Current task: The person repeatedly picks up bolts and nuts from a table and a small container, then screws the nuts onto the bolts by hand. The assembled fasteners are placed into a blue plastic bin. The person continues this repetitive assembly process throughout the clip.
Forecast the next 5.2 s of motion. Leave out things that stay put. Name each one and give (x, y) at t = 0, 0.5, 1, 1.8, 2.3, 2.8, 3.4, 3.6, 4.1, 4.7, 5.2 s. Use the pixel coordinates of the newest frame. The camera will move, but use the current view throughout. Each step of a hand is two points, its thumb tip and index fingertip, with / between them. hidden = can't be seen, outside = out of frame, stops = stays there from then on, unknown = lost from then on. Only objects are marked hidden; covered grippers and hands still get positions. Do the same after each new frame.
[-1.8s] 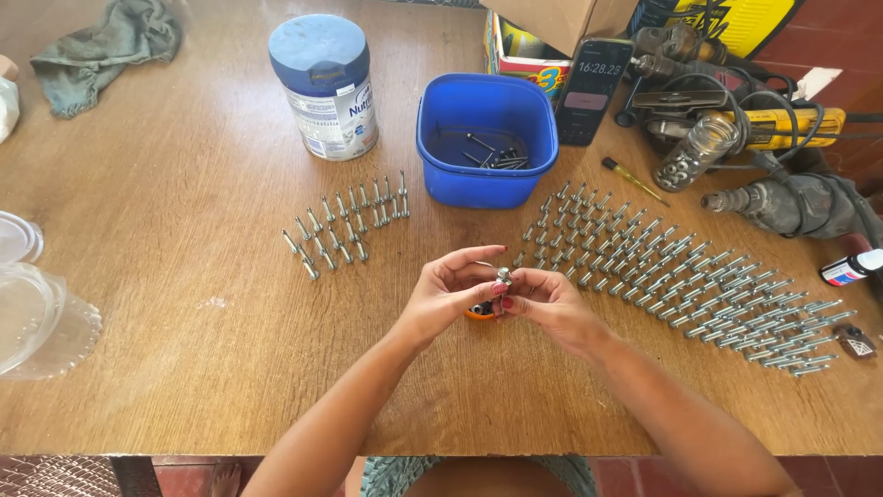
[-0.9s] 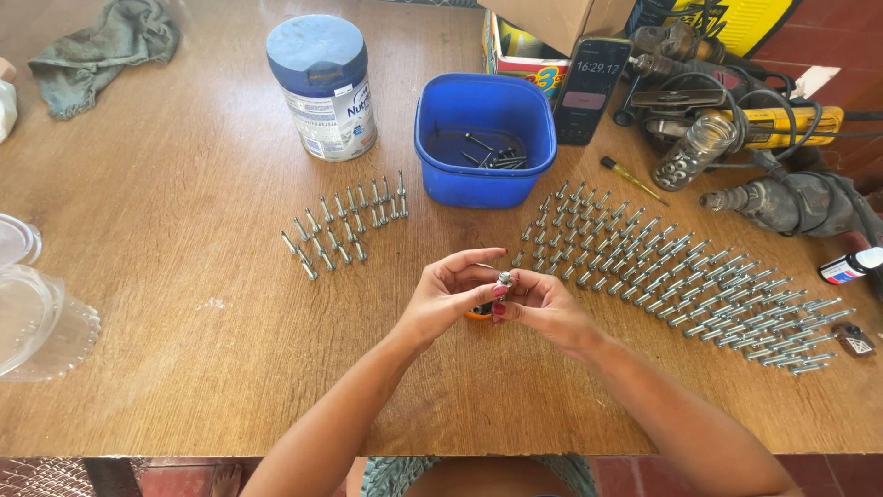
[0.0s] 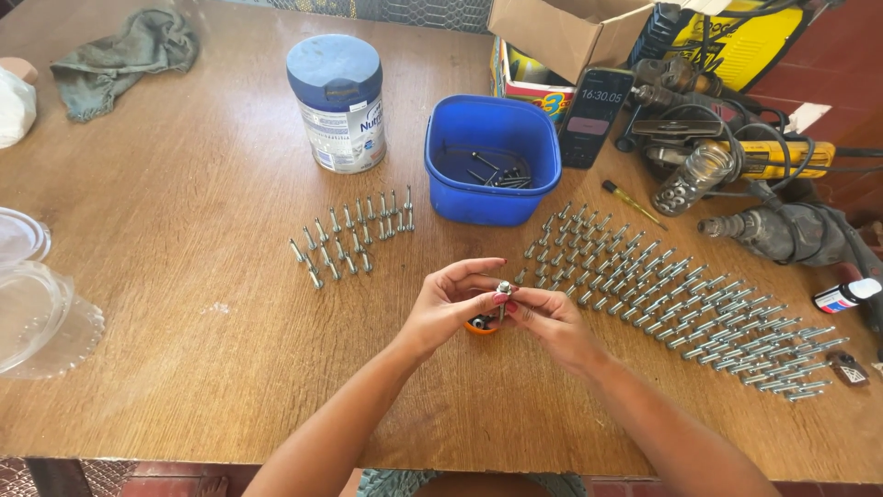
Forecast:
silver hex bolt: (504, 295) (506, 297) (506, 300) (509, 285) (539, 226) (517, 181) hidden hidden hidden hidden hidden
small metal nut: (504, 293) (508, 293) (507, 298) (507, 283) (533, 222) hidden hidden hidden hidden hidden hidden
silver hex bolt: (366, 260) (366, 260) (366, 260) (366, 260) (366, 260) (366, 260) (366, 260) (364, 266) (395, 253) (550, 285) (512, 301)
left hand: (507, 301)/(505, 261) (510, 304)/(507, 262) (513, 309)/(508, 261) (510, 300)/(493, 250) (491, 332)/(493, 327) (492, 333)/(493, 324) (491, 328)/(490, 320) (490, 330)/(491, 321) (486, 320)/(489, 315) (502, 297)/(499, 267) (495, 281)/(485, 270)
right hand: (505, 304)/(490, 297) (504, 309)/(501, 303) (496, 318)/(497, 310) (508, 296)/(511, 286) (542, 236)/(542, 228) (529, 168)/(515, 170) (395, 259)/(383, 243) (368, 265)/(356, 251) (400, 253)/(393, 251) (543, 285)/(536, 282) (520, 312)/(516, 306)

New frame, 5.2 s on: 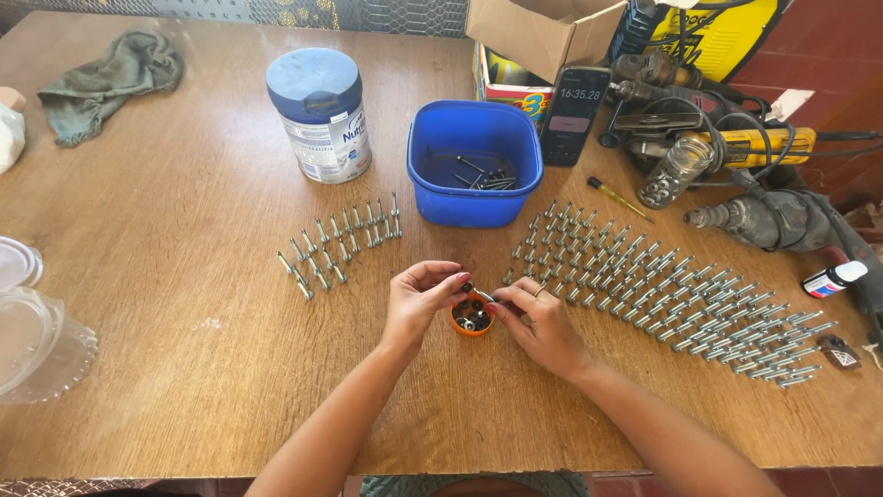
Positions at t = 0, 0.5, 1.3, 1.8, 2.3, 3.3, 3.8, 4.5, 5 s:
silver hex bolt: (486, 295) (488, 293) (494, 287) (499, 278) (498, 282) (502, 285) (507, 295) (500, 287) (500, 290)
small metal nut: (466, 287) (469, 275) (482, 283) (477, 277) (480, 281) (485, 285) stops
left hand: (469, 277)/(460, 267) (471, 277)/(463, 269) (485, 294)/(480, 276) (480, 287)/(475, 271) (484, 294)/(479, 275) (489, 298)/(486, 279) (491, 305)/(490, 286) stops
right hand: (494, 305)/(491, 300) (496, 303)/(492, 298) (506, 294)/(502, 286) (515, 284)/(517, 271) (519, 284)/(515, 280) (516, 290)/(512, 277) (525, 280)/(519, 313) (518, 288)/(513, 279) (521, 284)/(507, 285)

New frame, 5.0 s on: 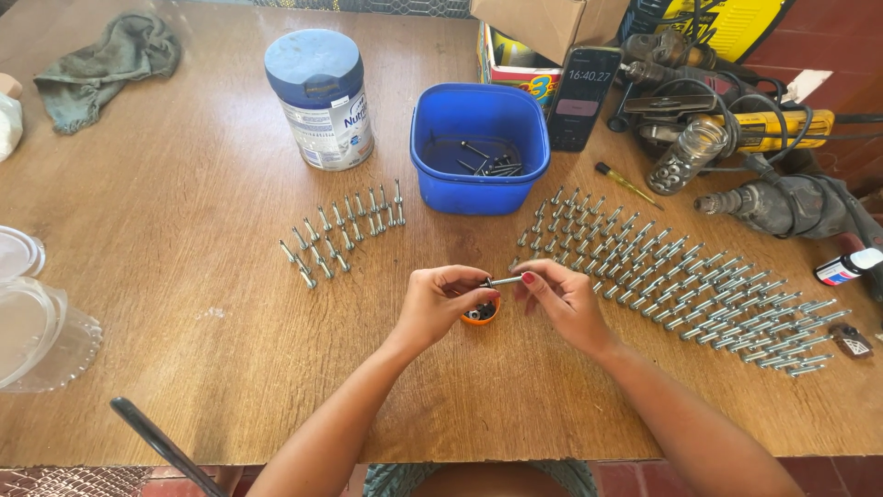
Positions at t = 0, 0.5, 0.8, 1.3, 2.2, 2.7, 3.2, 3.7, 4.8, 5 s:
right hand: (527, 274)/(512, 275) (519, 283)/(515, 277) (526, 273)/(531, 315) (517, 285)/(513, 286) (524, 280)/(522, 310) (513, 291)/(515, 269) (517, 283)/(513, 293) (514, 292)/(514, 273) (513, 290)/(512, 278) (514, 289)/(511, 288)

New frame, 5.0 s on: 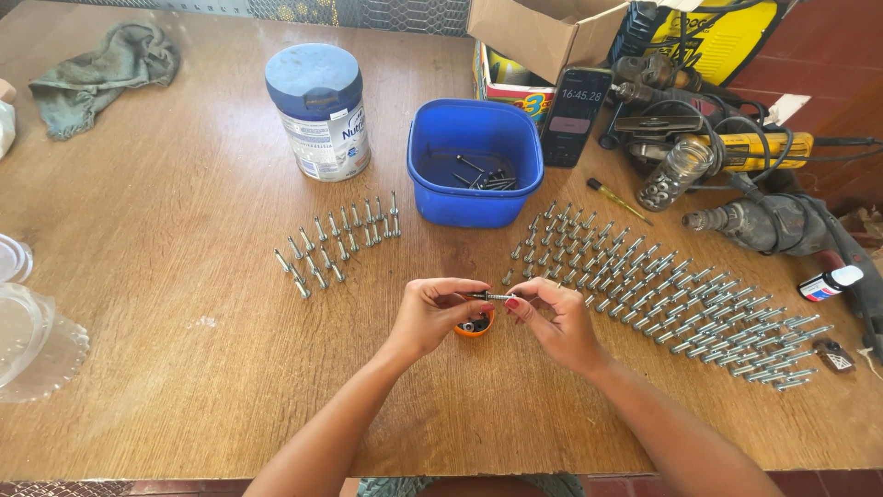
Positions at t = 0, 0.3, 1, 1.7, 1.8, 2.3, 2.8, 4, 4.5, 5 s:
small metal nut: (487, 295) (492, 301) (485, 293) (483, 292) (484, 293) (486, 298) (490, 301) (488, 297) (491, 302) (498, 314)
left hand: (490, 309)/(487, 286) (497, 315)/(493, 291) (489, 306)/(485, 285) (488, 306)/(482, 284) (488, 306)/(485, 285) (493, 311)/(489, 289) (495, 312)/(491, 291) (490, 308)/(491, 290) (493, 313)/(494, 291) (507, 329)/(507, 302)
right hand: (510, 299)/(506, 298) (518, 293)/(515, 326) (507, 301)/(506, 289) (505, 302)/(508, 280) (506, 301)/(507, 283) (509, 302)/(505, 301) (514, 294)/(505, 325) (511, 302)/(506, 290) (512, 300)/(508, 299) (516, 301)/(520, 332)

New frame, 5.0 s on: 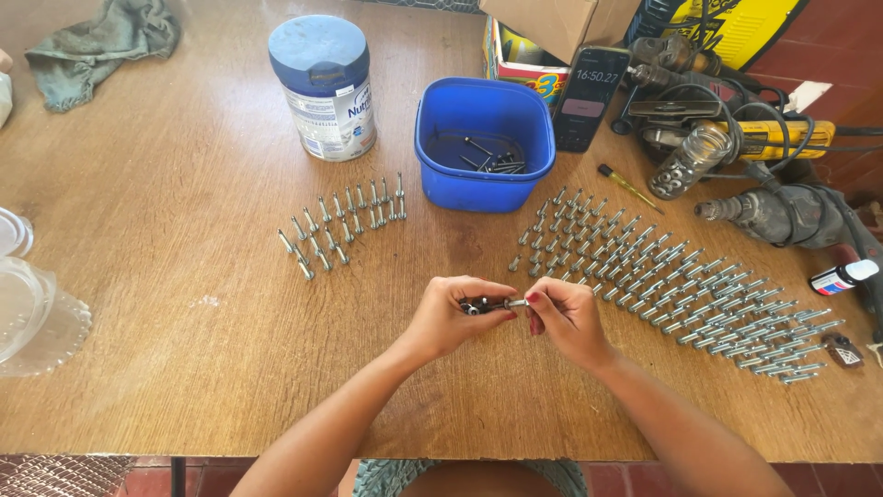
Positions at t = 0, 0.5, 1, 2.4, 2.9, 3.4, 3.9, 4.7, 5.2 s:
silver hex bolt: (512, 302) (508, 280) (507, 283) (511, 288) (514, 290) (508, 287) (518, 297) (519, 300) (511, 293)
left hand: (516, 318)/(516, 291) (506, 297)/(509, 276) (507, 302)/(504, 264) (512, 305)/(511, 268) (511, 305)/(510, 267) (509, 299)/(509, 263) (518, 309)/(519, 272) (514, 312)/(516, 275) (507, 302)/(510, 272)
right hand: (526, 291)/(528, 322) (512, 302)/(486, 288) (510, 309)/(494, 296) (505, 314)/(499, 304) (505, 317)/(505, 309) (511, 309)/(499, 300) (500, 327)/(506, 313) (495, 328)/(499, 312) (511, 311)/(500, 304)

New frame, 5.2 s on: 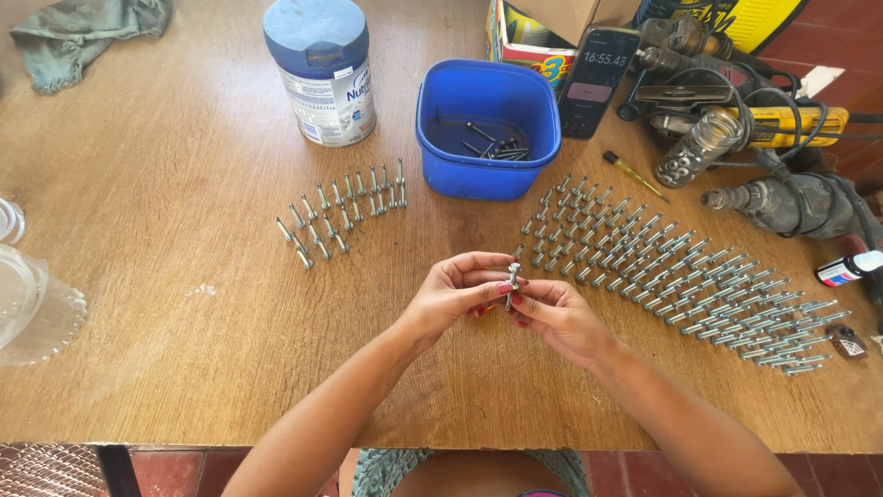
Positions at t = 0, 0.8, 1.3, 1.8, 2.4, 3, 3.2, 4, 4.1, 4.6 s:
left hand: (508, 289)/(511, 258) (507, 286)/(510, 258) (514, 299)/(517, 266) (519, 305)/(514, 266) (509, 291)/(511, 260) (515, 301)/(513, 266) (506, 289)/(506, 259) (510, 292)/(508, 260) (512, 291)/(508, 260) (506, 287)/(506, 267)
right hand: (512, 298)/(500, 291) (513, 294)/(500, 286) (490, 312)/(503, 300) (498, 311)/(515, 302) (510, 300)/(497, 290) (491, 315)/(501, 302) (514, 295)/(487, 286) (503, 297)/(502, 286) (504, 298)/(505, 287) (529, 280)/(525, 269)

